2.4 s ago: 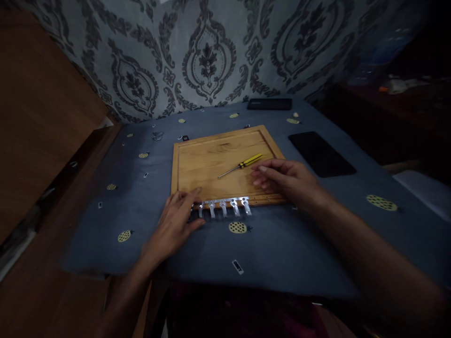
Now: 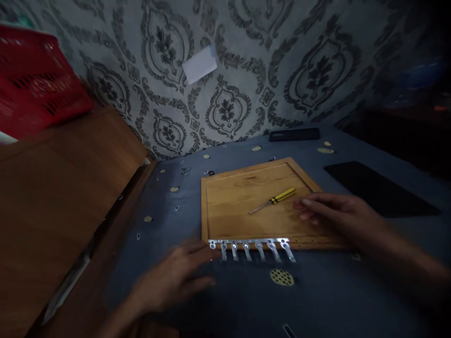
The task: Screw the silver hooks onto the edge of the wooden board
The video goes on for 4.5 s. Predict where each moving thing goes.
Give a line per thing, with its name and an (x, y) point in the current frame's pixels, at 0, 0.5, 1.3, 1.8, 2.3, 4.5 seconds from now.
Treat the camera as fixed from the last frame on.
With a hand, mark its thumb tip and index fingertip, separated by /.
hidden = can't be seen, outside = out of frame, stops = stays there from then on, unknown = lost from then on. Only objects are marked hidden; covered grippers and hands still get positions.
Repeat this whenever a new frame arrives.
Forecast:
left hand: (207, 286)/(222, 267) (181, 193)/(182, 190) (180, 183)/(177, 178) (183, 176)/(180, 172) (185, 175)/(182, 172) (184, 181)/(180, 177)

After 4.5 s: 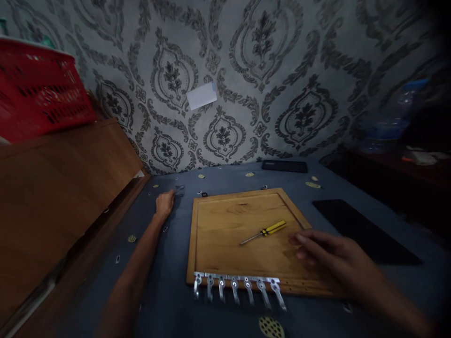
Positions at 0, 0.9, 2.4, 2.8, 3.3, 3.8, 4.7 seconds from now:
silver hook: (176, 192) (190, 211) (306, 300) (304, 297) (302, 294) stops
left hand: (177, 199)/(174, 194) (189, 211)/(185, 212) (287, 310)/(294, 279) (296, 318)/(296, 275) (294, 311)/(293, 273) (289, 310)/(293, 268) (286, 307)/(290, 266)

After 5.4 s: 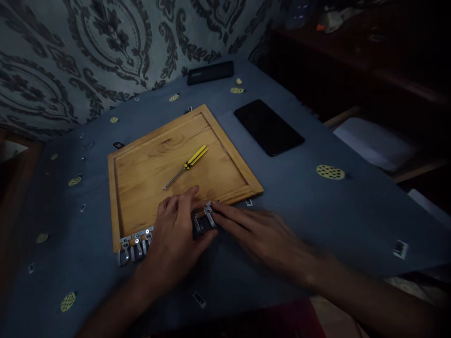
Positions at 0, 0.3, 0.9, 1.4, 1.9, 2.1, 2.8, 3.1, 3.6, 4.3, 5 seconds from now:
left hand: (204, 224)/(203, 191) (204, 224)/(201, 189) (203, 225)/(202, 193) (190, 220)/(181, 181) (201, 232)/(199, 197) (205, 228)/(203, 196) (203, 226)/(201, 195) (203, 228)/(201, 197) (201, 226)/(196, 194) (171, 223)/(172, 206) (174, 220)/(176, 206)
right hand: (233, 224)/(208, 215) (233, 226)/(209, 216) (234, 227)/(208, 217) (237, 223)/(208, 220) (221, 233)/(209, 222) (220, 228)/(209, 220) (224, 226)/(208, 220) (225, 225)/(207, 219) stops

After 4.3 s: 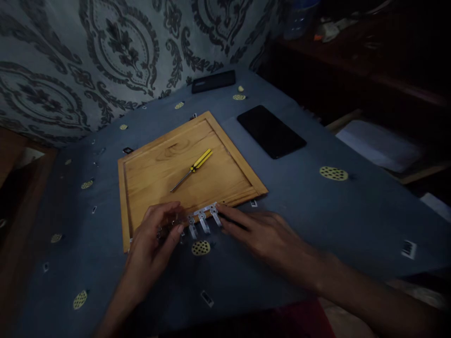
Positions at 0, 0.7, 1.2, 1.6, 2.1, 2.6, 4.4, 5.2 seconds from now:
left hand: (179, 222)/(180, 207) (182, 220)/(183, 207) (177, 220)/(177, 208) (149, 223)/(149, 210) (202, 232)/(199, 204) (209, 231)/(207, 200) unknown

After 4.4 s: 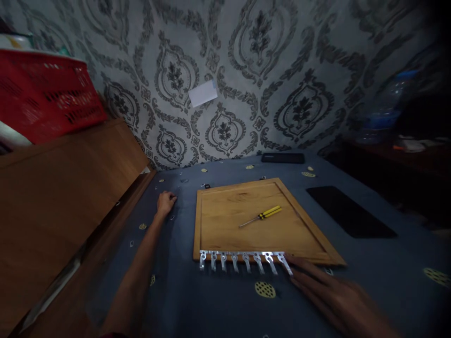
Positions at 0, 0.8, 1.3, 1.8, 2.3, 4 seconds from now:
right hand: (303, 281)/(278, 273) (300, 278)/(281, 274) (293, 279)/(282, 274) unknown

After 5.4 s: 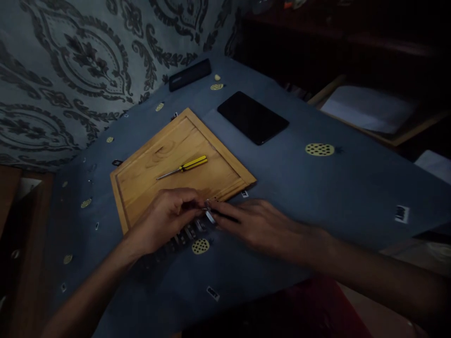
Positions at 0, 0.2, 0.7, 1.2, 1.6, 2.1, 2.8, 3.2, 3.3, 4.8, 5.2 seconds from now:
left hand: (204, 207)/(204, 213) (202, 207)/(206, 213) (204, 209)/(211, 213) (207, 208)/(211, 212) (206, 208)/(211, 213) (204, 206)/(211, 211) (205, 209)/(209, 211) (200, 221)/(198, 202) (206, 228)/(201, 203) (122, 214)/(126, 210) (92, 200)/(86, 200)

